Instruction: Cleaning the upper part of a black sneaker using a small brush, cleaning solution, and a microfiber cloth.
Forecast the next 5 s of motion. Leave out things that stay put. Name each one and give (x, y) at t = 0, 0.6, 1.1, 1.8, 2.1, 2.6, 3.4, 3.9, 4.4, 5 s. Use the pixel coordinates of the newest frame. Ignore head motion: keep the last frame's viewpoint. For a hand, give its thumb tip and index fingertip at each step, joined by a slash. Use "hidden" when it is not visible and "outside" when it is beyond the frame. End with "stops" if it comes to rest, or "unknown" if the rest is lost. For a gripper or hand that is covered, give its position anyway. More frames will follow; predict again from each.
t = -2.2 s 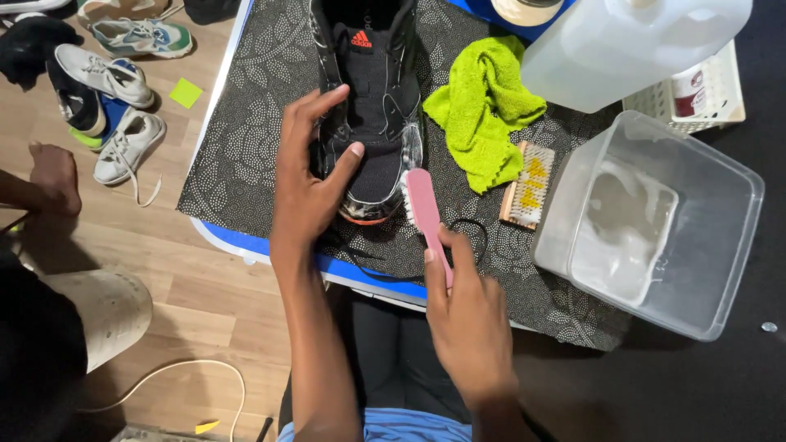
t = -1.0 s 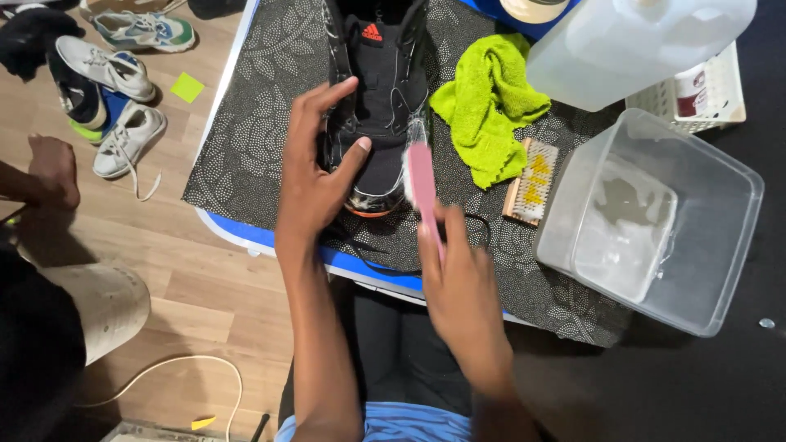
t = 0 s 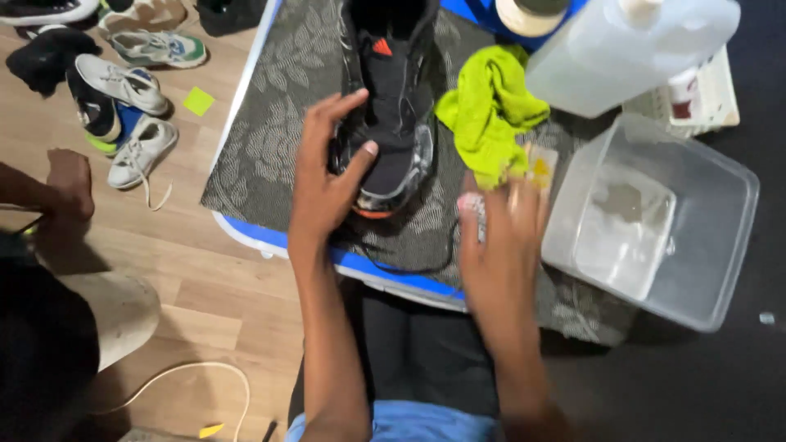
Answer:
lime green microfiber cloth: (494, 113) (457, 97) (444, 114) (447, 129) (448, 133) (451, 157) (447, 151) (433, 192) (435, 183) (492, 207)
left hand: (372, 146)/(364, 95) (368, 138)/(379, 105) (367, 138)/(380, 105) (368, 140)/(382, 113) (366, 139)/(384, 110) (360, 128)/(382, 104) (360, 132)/(384, 107) (353, 131)/(383, 105) (353, 132)/(384, 107) (367, 142)/(390, 121)
right hand: (465, 208)/(476, 176) (437, 152)/(427, 114) (446, 143)/(436, 121) (426, 151)/(421, 130) (433, 172)/(418, 145) (441, 178)/(440, 175) (445, 151)/(440, 123) (395, 238)/(394, 200) (423, 200)/(425, 164) (527, 216)/(520, 207)

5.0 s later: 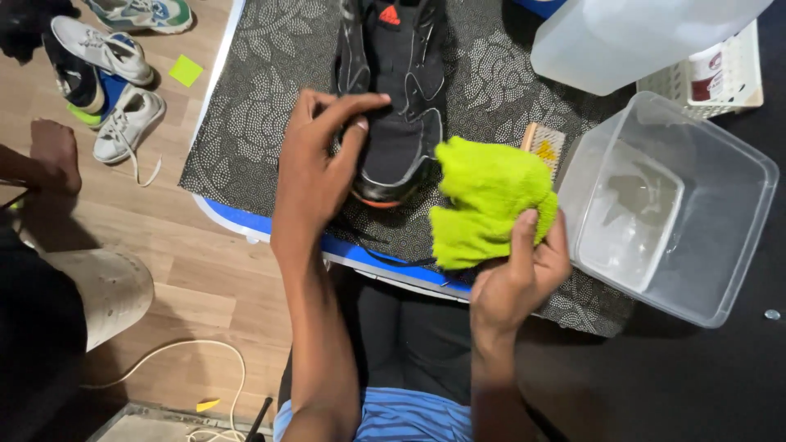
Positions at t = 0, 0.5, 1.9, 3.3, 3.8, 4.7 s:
black sneaker with red logo: (391, 86) (391, 88) (342, 121) (349, 117) stops
lime green microfiber cloth: (491, 200) (473, 158) (492, 135) (434, 180) (533, 96) (454, 204)
left hand: (359, 123)/(385, 100) (361, 154)/(392, 115) (362, 145)/(355, 123) (358, 133)/(333, 101) (359, 122)/(356, 100) (364, 137)/(353, 153)
right hand: (529, 209)/(522, 199) (389, 202)/(457, 165) (464, 166)/(485, 117) (383, 234)/(385, 189) (479, 141)/(502, 98) (492, 269)/(500, 245)

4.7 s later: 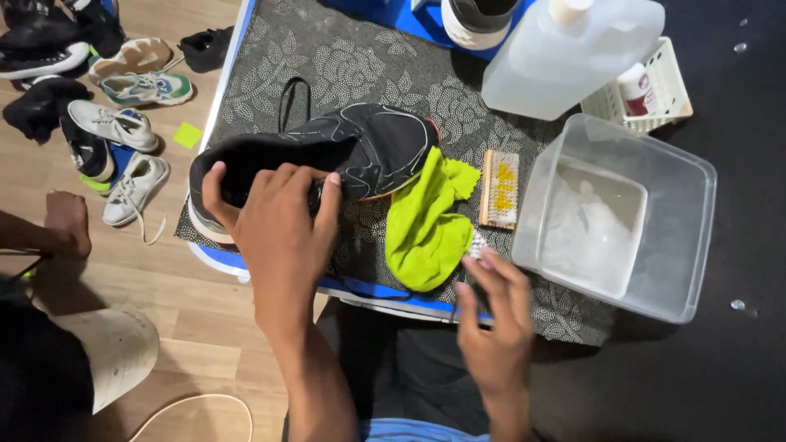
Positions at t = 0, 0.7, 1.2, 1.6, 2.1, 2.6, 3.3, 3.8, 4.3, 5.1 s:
black sneaker with red logo: (319, 157) (311, 156) (311, 172) (308, 160) (300, 131) (299, 134) (307, 120) (332, 112) (341, 108) (346, 105)
pink scrub brush: (478, 248) (511, 305) (675, 232) (637, 221) (618, 225) (646, 222) (633, 280) (640, 254) (490, 229) (411, 193)
left hand: (331, 175)/(324, 190) (330, 180)/(326, 169) (385, 252)/(376, 221) (348, 214)/(319, 217) (276, 163)/(259, 154) (266, 158)/(267, 135) (355, 157)/(270, 126) (326, 169)/(342, 132) (382, 205)/(363, 138) (368, 223)/(314, 110)
right hand: (465, 283)/(468, 259) (539, 332)/(527, 311) (677, 263)/(692, 242) (646, 247)/(657, 229) (634, 250)/(637, 229) (655, 248)/(664, 229) (650, 300)/(655, 280) (664, 278)/(654, 264) (506, 252)/(507, 225) (423, 217)/(424, 189)

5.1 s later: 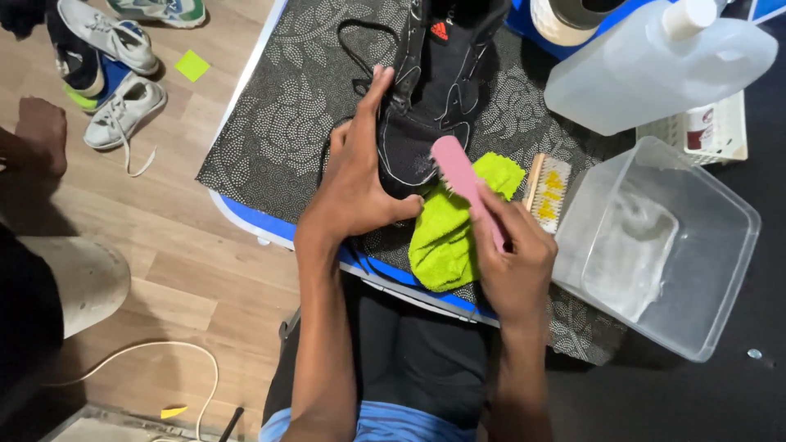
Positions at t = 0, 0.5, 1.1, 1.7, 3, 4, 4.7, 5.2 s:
black sneaker with red logo: (436, 76) (439, 77) (432, 70) (430, 72) (433, 72) (439, 71) (443, 76) (469, 65)
pink scrub brush: (465, 184) (479, 175) (430, 140) (419, 157) (430, 165) (399, 116) (407, 155) (414, 164)
left hand: (415, 207)/(387, 73) (426, 191)/(381, 72) (416, 167)/(364, 75) (384, 150)/(379, 87) (421, 181)/(358, 66) (409, 173)/(369, 88) (417, 178)/(374, 83) (420, 190)/(382, 73)
right hand: (474, 212)/(483, 184) (488, 198)/(495, 171) (444, 166)/(446, 135) (433, 190)/(437, 161) (447, 188)/(444, 164) (406, 148)/(406, 134) (418, 184)/(413, 167) (426, 196)/(409, 176)

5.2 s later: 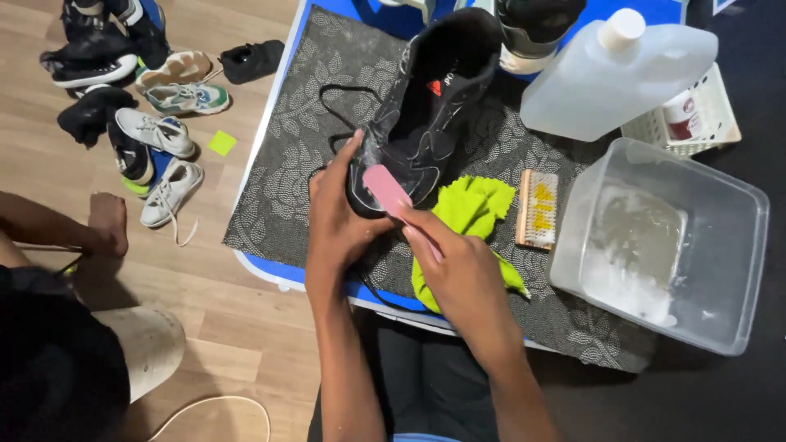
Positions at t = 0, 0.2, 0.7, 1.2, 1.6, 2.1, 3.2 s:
pink scrub brush: (395, 203) (398, 212) (387, 194) (385, 182) (398, 204) (378, 167) (535, 236)
right hand: (410, 229)/(394, 213) (416, 237)/(399, 222) (399, 225)/(383, 202) (394, 206)/(386, 188) (412, 233)/(399, 214) (387, 196)/(376, 172) (549, 275)/(562, 230)

